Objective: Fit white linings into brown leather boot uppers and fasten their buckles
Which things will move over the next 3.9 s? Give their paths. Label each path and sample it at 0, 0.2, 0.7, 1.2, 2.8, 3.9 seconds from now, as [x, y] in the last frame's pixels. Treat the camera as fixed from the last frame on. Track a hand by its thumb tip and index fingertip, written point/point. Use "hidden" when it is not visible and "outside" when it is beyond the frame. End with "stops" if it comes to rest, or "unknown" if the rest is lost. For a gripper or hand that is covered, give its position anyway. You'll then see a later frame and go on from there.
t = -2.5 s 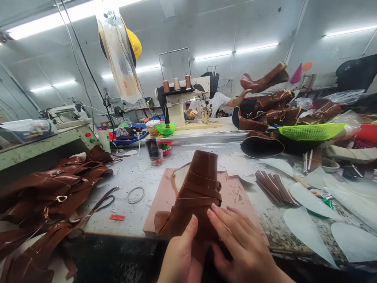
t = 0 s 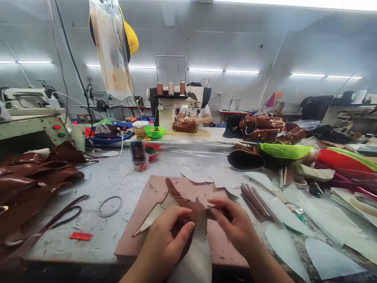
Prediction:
brown leather boot upper: [188, 216] [178, 220] [178, 220] [178, 220] [176, 264] [184, 253]
narrow brown strip: [218, 210] [203, 232] [188, 240] [171, 259] hidden hidden
left hand: [189, 223]/[192, 218] [193, 234]/[196, 237] [167, 233]/[164, 234] [150, 218]/[147, 224] [137, 242]/[143, 247] [167, 247]/[171, 242]
right hand: [214, 205]/[211, 202] [195, 230]/[194, 232] [227, 234]/[227, 247] [201, 221]/[182, 222] [183, 273]/[182, 244] [189, 262]/[184, 241]

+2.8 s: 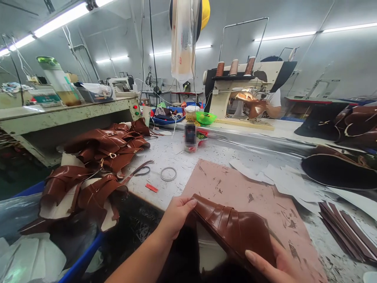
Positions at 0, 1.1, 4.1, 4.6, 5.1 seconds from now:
brown leather boot upper: [236, 232] [240, 227] [248, 206] stops
black lining with tan edge: hidden hidden hidden outside [280, 267]
left hand: [201, 200]/[204, 206] [229, 215]/[228, 213] [278, 227]/[266, 203] [281, 282]/[270, 274] [235, 179]/[228, 157]
right hand: [247, 242]/[238, 219] [254, 237]/[243, 218] unknown

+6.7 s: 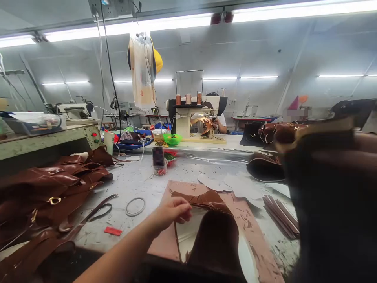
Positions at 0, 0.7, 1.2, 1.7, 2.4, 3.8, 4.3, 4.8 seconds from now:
brown leather boot upper: [213, 234] [206, 221] [202, 213] [199, 219] [204, 242] [219, 247] [220, 245] [221, 244]
black lining with tan edge: hidden [245, 218] [226, 229] [214, 235] [210, 233] [191, 242] [255, 234] [264, 255]

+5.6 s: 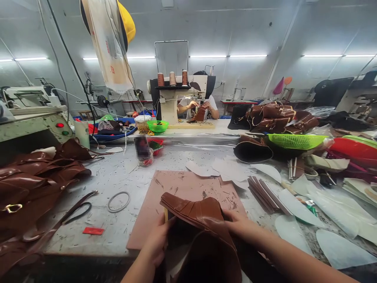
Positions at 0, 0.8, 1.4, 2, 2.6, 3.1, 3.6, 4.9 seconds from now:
brown leather boot upper: [203, 234] [204, 230] [204, 231] [202, 213] [190, 236] [199, 261] [198, 275] [191, 258]
black lining with tan edge: [244, 252] [188, 251] [188, 253] [185, 233] [180, 208] [186, 229] [197, 242] [188, 216]
left hand: [181, 215]/[177, 208] [186, 216]/[182, 208] [184, 216]/[181, 210] [169, 192]/[171, 186] [188, 246]/[185, 251] [192, 251]/[188, 243] [202, 263]/[192, 244] [184, 252]/[186, 242]

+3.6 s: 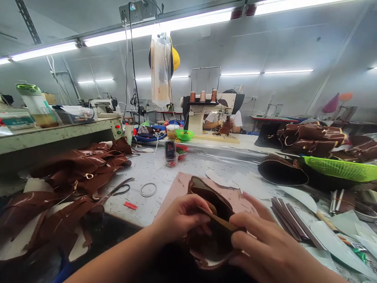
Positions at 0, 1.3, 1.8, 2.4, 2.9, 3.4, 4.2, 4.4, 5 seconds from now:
brown leather boot upper: [211, 226] [207, 219] [205, 220] [211, 232] [213, 244] [214, 247] [217, 240] [224, 241] [225, 245]
black lining with tan edge: [212, 208] [208, 193] [207, 188] [211, 191] [211, 198] [213, 208] [221, 201] [226, 200] [226, 211]
left hand: [214, 218]/[208, 212] [202, 214]/[203, 211] [198, 214]/[200, 212] [201, 224]/[199, 225] [194, 234]/[195, 236] [185, 234]/[200, 245] [203, 232]/[214, 226] [213, 228]/[207, 219] [213, 231]/[208, 227]
right hand: [232, 240]/[239, 253] [221, 212]/[231, 220] [222, 204]/[230, 212] [221, 211]/[230, 222] [214, 222]/[227, 233] [219, 233]/[234, 237] [228, 221]/[240, 231] [236, 224]/[246, 232] [237, 225]/[250, 232]

